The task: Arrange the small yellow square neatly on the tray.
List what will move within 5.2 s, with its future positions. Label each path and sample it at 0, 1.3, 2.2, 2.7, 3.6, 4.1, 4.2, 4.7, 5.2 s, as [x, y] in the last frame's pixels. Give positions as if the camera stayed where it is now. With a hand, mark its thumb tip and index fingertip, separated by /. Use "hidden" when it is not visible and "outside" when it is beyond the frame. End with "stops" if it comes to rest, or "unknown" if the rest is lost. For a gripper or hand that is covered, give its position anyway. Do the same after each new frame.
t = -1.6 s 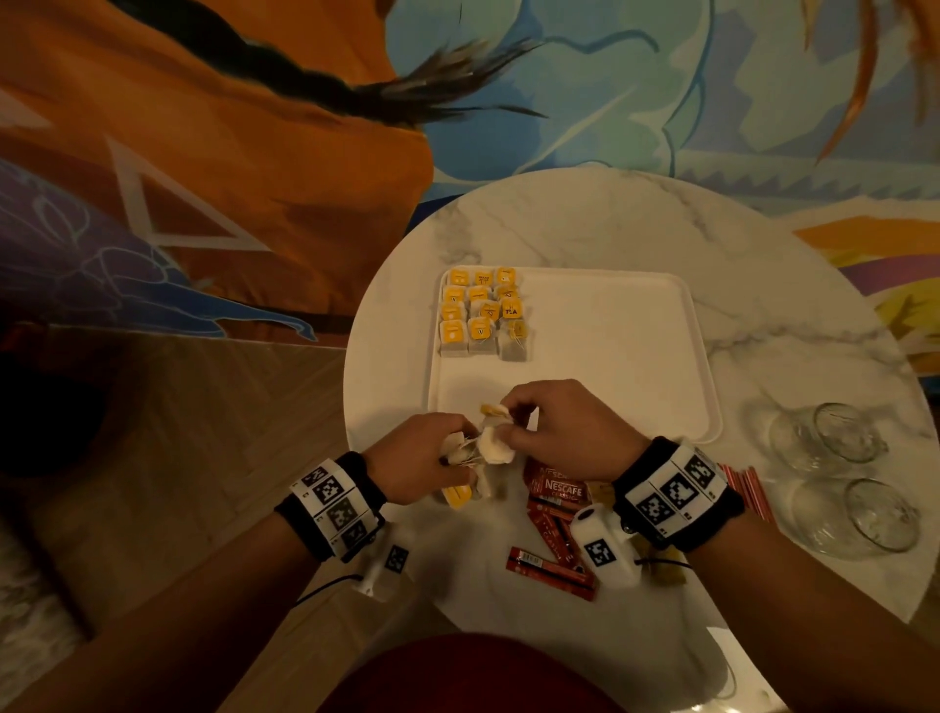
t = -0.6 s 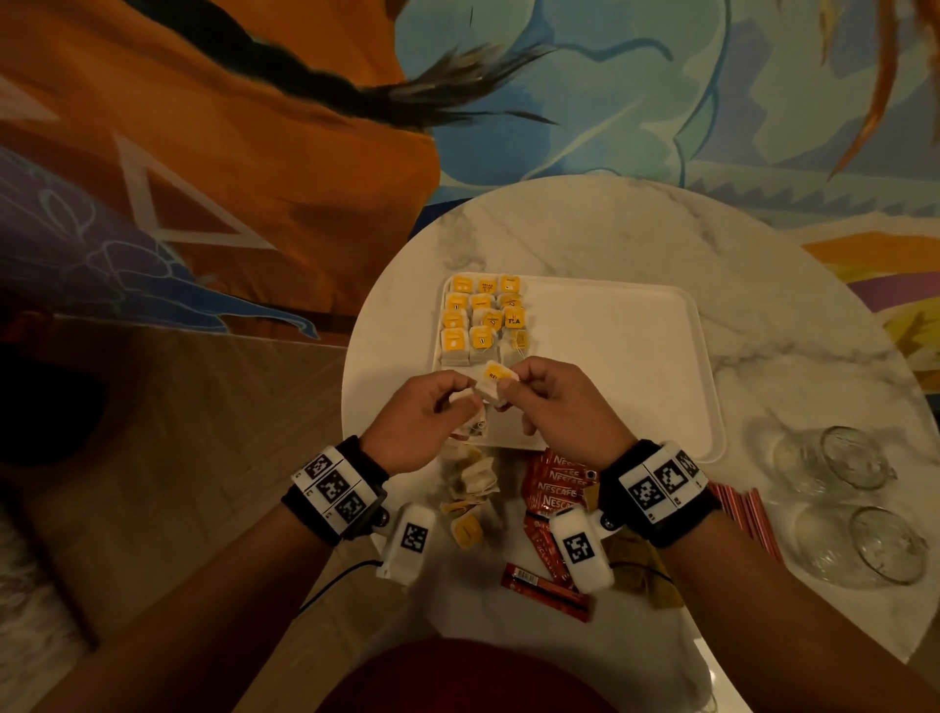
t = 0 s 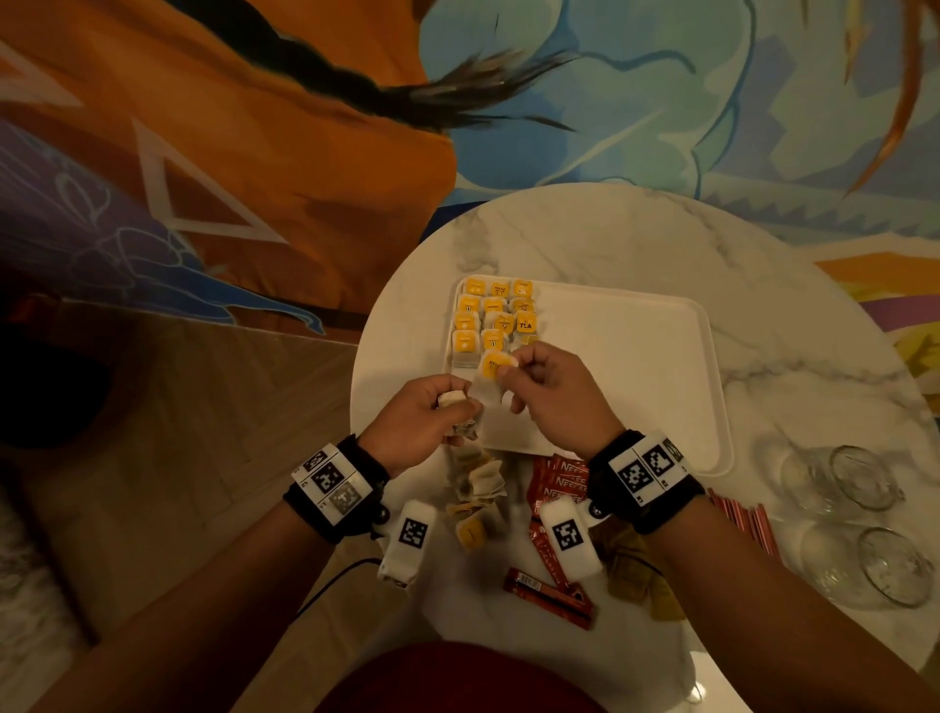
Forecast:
tea bag with yellow tag: [495, 369] [464, 364] stops
tea bag with yellow tag: [454, 400] [431, 384] [476, 386] [486, 370] stops
tea bag with yellow tag: hidden [444, 408] [462, 411] [468, 410] [445, 374] [457, 377] [463, 376] [525, 355] [521, 369]
left hand: [473, 403]/[483, 400] [442, 387]/[445, 373] [469, 379]/[481, 382] [475, 380]/[486, 380] [439, 385]/[446, 356] [439, 381]/[457, 353] [450, 376]/[464, 352] [469, 398]/[470, 388] [466, 438]/[469, 428]
right hand: [503, 369]/[507, 376] [463, 352]/[464, 374] [492, 364]/[478, 383] [494, 376]/[490, 381] [497, 362]/[499, 364] [468, 392]/[457, 370] [467, 385]/[459, 370] [532, 356]/[538, 357] [522, 372]/[533, 377]

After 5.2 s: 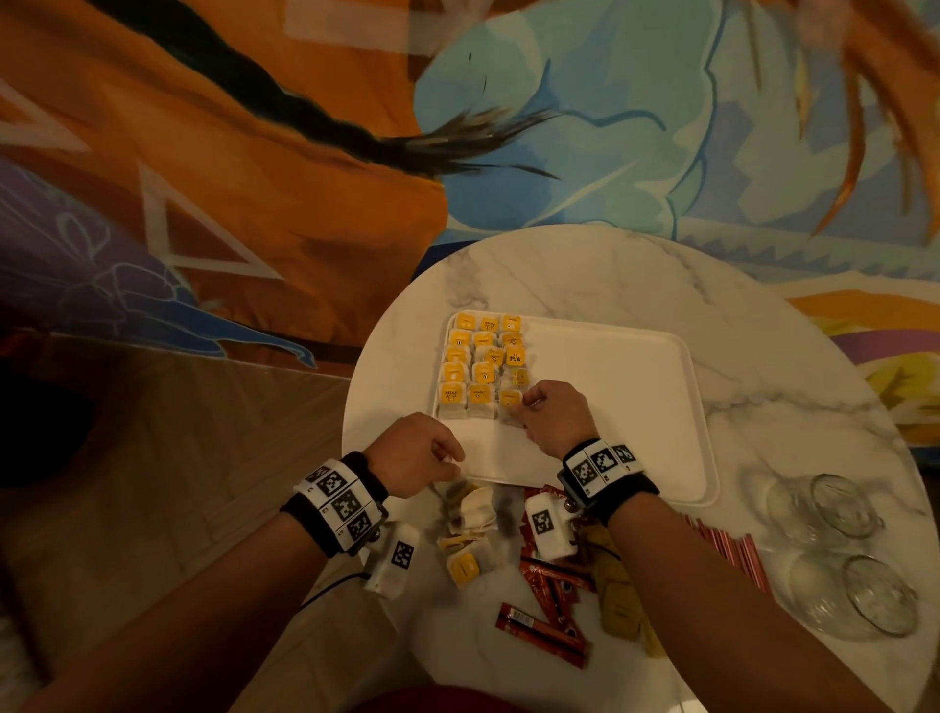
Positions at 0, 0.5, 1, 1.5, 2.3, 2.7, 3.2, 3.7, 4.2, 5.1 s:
tea bag with yellow tag: [452, 468] [459, 452] [469, 434] [459, 412] [450, 407] stops
white tea bag: [477, 507] [477, 507] [477, 507] [477, 507] [477, 507] [476, 506] [484, 459] [491, 408] [477, 411] [478, 410]
left hand: [458, 470]/[461, 461] [453, 438]/[461, 433] [460, 414]/[474, 425] [465, 418]/[460, 414] [445, 404]/[443, 399] [454, 460]/[458, 447] [476, 466]/[480, 461] [471, 451]/[468, 439] [472, 520]/[472, 488] [478, 474]/[476, 469]
right hand: [512, 405]/[522, 409] [497, 435]/[486, 421] [485, 431]/[485, 430] [478, 405]/[473, 400] [498, 430]/[492, 426] [485, 497]/[473, 479] [494, 449]/[492, 451] [494, 414]/[507, 434] [482, 413]/[493, 414] [492, 481]/[494, 486]

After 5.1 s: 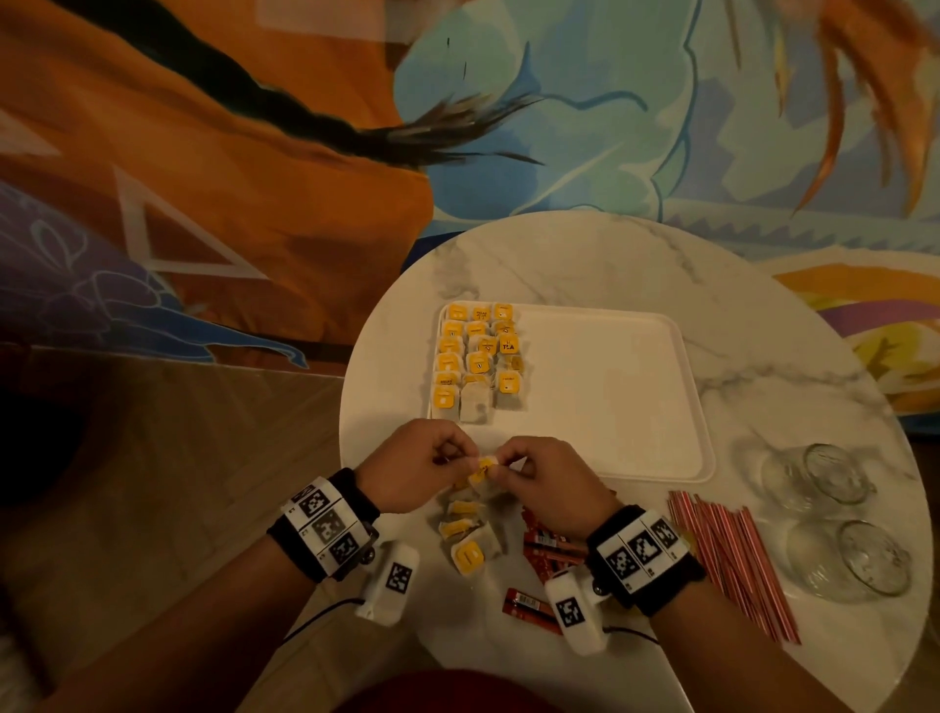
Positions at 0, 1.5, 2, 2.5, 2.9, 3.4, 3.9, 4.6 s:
tea bag with yellow tag: [483, 470] [501, 403] stops
tea bag with yellow tag: [466, 507] [466, 507] [466, 507] [466, 507] [473, 488] [466, 496] [460, 474] [426, 464]
left hand: [477, 463]/[475, 458] [474, 424]/[472, 399] [470, 418]/[472, 397] [469, 447]/[465, 435] [453, 486]/[440, 507] [461, 463]/[446, 495] [461, 452]/[468, 462] [433, 441]/[437, 443]
right hand: [492, 468]/[494, 473] [519, 385]/[523, 378] [528, 364]/[531, 360] [516, 375]/[517, 353] [485, 492]/[478, 484] [484, 490]/[457, 482] [474, 483]/[462, 475] [462, 500]/[463, 494]

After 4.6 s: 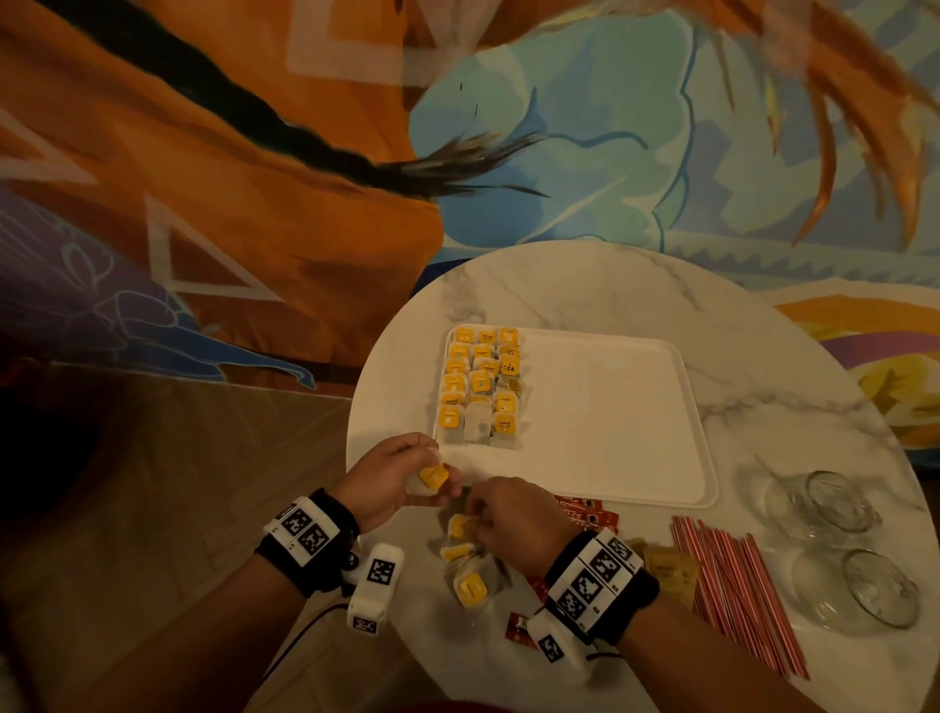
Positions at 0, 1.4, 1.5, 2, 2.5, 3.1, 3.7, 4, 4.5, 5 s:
tea bag with yellow tag: [430, 478] [407, 518] [404, 522] [411, 528] hidden hidden hidden hidden [439, 453] [441, 466]
tea bag with yellow tag: [460, 526] [424, 483] [424, 489] [422, 489] [421, 484] [414, 450] [424, 445] [429, 443] [438, 439] [470, 445]
tea bag with yellow tag: [457, 551] [450, 534] [451, 520] [447, 493] [445, 487] [440, 449] [485, 445] stops
tea bag with yellow tag: [472, 588] [472, 588] [472, 588] [472, 588] [471, 592] [496, 449] [511, 446] [510, 441] [505, 439] hidden
left hand: [437, 460]/[441, 461] [427, 500]/[445, 479] [432, 504]/[449, 480] [447, 510]/[455, 499] [447, 498]/[456, 497] [440, 456]/[439, 458] [482, 452]/[464, 457] [486, 444]/[464, 439] [468, 424]/[485, 416] [454, 456]/[474, 432]
right hand: [464, 519]/[465, 513] [450, 529]/[455, 532] [451, 519]/[456, 520] [470, 512]/[469, 501] [475, 569]/[484, 575] [505, 445]/[504, 448] [514, 450]/[526, 459] [510, 441]/[530, 457] [512, 427]/[517, 438] [474, 441]/[480, 437]

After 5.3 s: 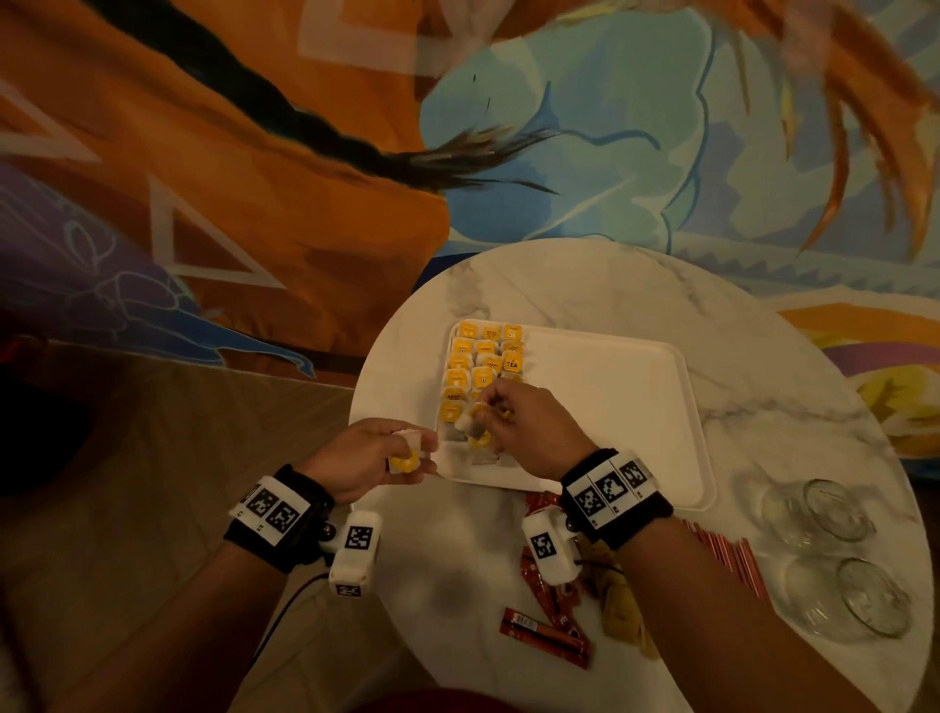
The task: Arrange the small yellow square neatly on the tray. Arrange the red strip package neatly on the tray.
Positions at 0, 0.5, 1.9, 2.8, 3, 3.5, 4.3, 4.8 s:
tea bag with yellow tag: [405, 457] [410, 451] [458, 450] [454, 446] [455, 448] hidden hidden hidden
tea bag with yellow tag: [470, 420] [450, 426] stops
left hand: [413, 456]/[436, 443] [416, 457]/[422, 442] [432, 440]/[445, 437] [451, 455]/[454, 443] [458, 455]/[459, 442] [475, 453]/[472, 441] [464, 435]/[463, 425] [519, 495]/[524, 468]
right hand: [479, 409]/[480, 412] [450, 427]/[457, 431] [465, 441]/[464, 434] [517, 439]/[515, 435] [516, 462]/[519, 455] [529, 419]/[528, 418] [533, 390]/[518, 379] [559, 446]/[551, 431]

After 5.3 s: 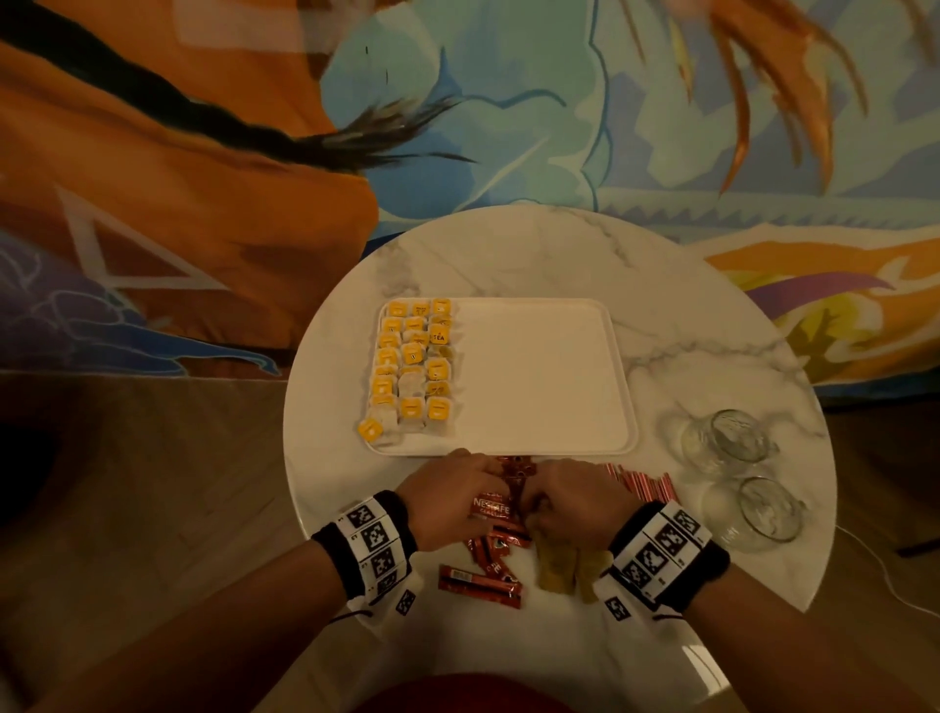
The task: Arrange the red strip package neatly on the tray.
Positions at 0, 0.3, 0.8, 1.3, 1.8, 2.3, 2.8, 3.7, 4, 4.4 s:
bunch of red Nescafe sticks: [504, 503] [531, 507] [538, 539] [532, 519] [560, 502] [570, 506] [594, 488] [542, 395] [511, 363] [458, 323]
red Nescafe stick: hidden hidden hidden hidden hidden hidden [573, 412] [543, 373] [516, 398] [497, 336]
red Nescafe stick with barcode: [480, 585] [480, 585] [480, 585] [506, 553] stops
left hand: [497, 526]/[511, 494] [496, 532]/[508, 496] [503, 586]/[502, 472] [507, 534]/[507, 478] [519, 497]/[517, 484] [530, 515]/[524, 511] [532, 471]/[539, 497] [514, 399]/[519, 402] [492, 376]/[494, 388] [456, 345]/[460, 353]
right hand: [527, 520]/[522, 513] [554, 512]/[548, 513] [511, 562]/[494, 483] [511, 528]/[497, 488] [518, 480]/[517, 474] [523, 485]/[514, 473] [553, 406]/[532, 414] [537, 385]/[529, 394] [522, 401]/[504, 396] [530, 337]/[524, 342]

